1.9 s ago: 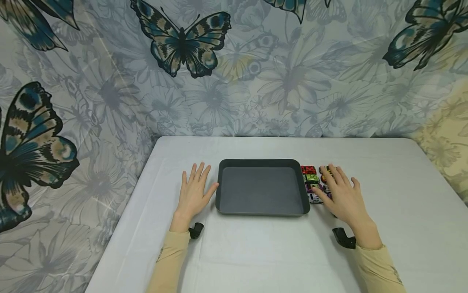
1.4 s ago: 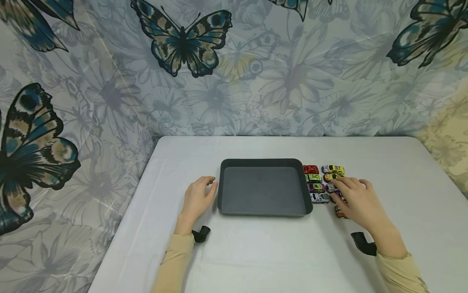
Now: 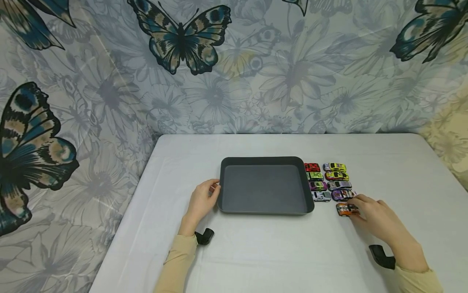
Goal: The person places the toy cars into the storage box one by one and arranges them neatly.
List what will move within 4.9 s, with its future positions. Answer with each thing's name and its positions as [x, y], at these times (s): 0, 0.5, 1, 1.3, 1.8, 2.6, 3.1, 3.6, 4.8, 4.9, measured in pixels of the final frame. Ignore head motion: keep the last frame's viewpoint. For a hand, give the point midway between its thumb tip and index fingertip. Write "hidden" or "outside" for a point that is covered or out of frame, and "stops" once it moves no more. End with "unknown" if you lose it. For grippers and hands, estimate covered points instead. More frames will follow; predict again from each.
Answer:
orange and white toy car: [347, 209] [348, 209] [339, 194] [321, 186] [291, 177] [265, 173] [254, 171] [246, 170] [233, 169] [233, 169]
right hand: [356, 211] [358, 211] [348, 196] [330, 188] [300, 180] [272, 175] [261, 173] [252, 172] [240, 170] [240, 170]

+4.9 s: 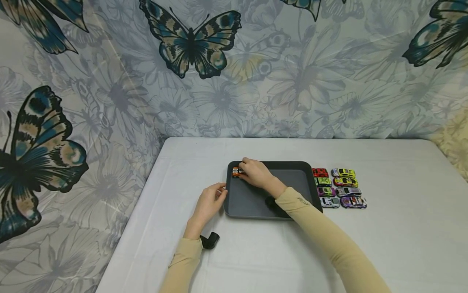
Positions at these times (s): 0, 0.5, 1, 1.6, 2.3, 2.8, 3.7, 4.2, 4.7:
right hand: [246, 174] [245, 173] [246, 173] [250, 172] [286, 170] [319, 176] [364, 199] [366, 203] [367, 204]

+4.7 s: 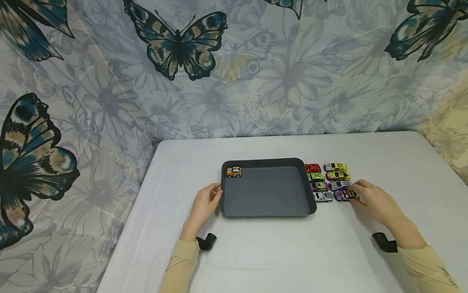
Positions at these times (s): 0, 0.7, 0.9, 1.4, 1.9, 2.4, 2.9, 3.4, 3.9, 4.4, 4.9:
purple and white toy car: [347, 195] [347, 196] [348, 194] [340, 183] [324, 175] [303, 170] [288, 171] [276, 172] [262, 174] [252, 174] [241, 176]
right hand: [357, 196] [358, 198] [358, 196] [352, 187] [334, 177] [313, 173] [298, 172] [285, 173] [271, 174] [260, 176] [249, 177]

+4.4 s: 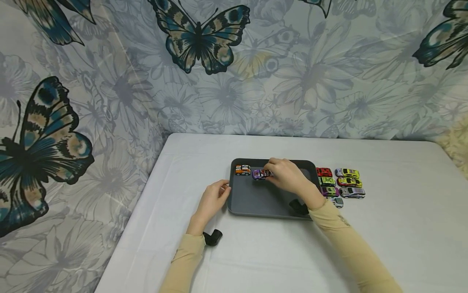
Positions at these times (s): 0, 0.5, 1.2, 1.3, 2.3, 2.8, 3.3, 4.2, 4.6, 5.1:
purple and white toy car: [263, 174] [251, 175] [245, 177] stops
right hand: [271, 176] [259, 177] [253, 179] [253, 179] [251, 180] [251, 179] [254, 177] [290, 175] [309, 178] [338, 187]

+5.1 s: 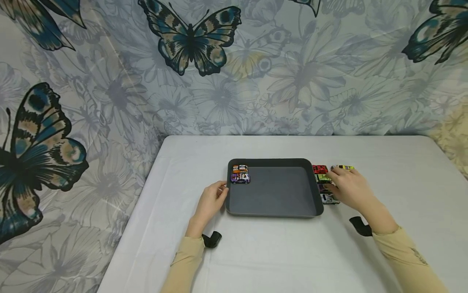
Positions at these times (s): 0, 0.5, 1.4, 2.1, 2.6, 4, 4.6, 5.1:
silver toy car with purple trim: [348, 188] [348, 188] [348, 188] [348, 188] [349, 186] [310, 168] [291, 167] [276, 171]
right hand: [334, 183] [352, 188] [361, 189] [361, 189] [362, 188] [323, 171] [301, 169] [286, 172]

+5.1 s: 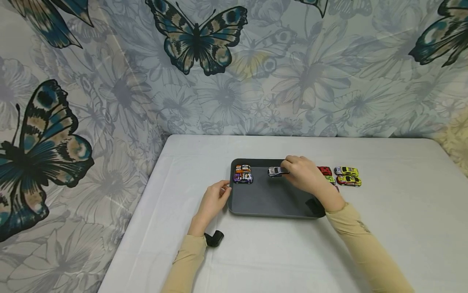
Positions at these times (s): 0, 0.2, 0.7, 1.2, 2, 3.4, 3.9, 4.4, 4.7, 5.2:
silver toy car with purple trim: [279, 172] [272, 173] [260, 180] [253, 184] [245, 187] stops
right hand: [289, 173] [282, 175] [271, 182] [263, 184] [254, 186] [251, 188] [256, 183] [286, 181] [299, 179] [325, 179]

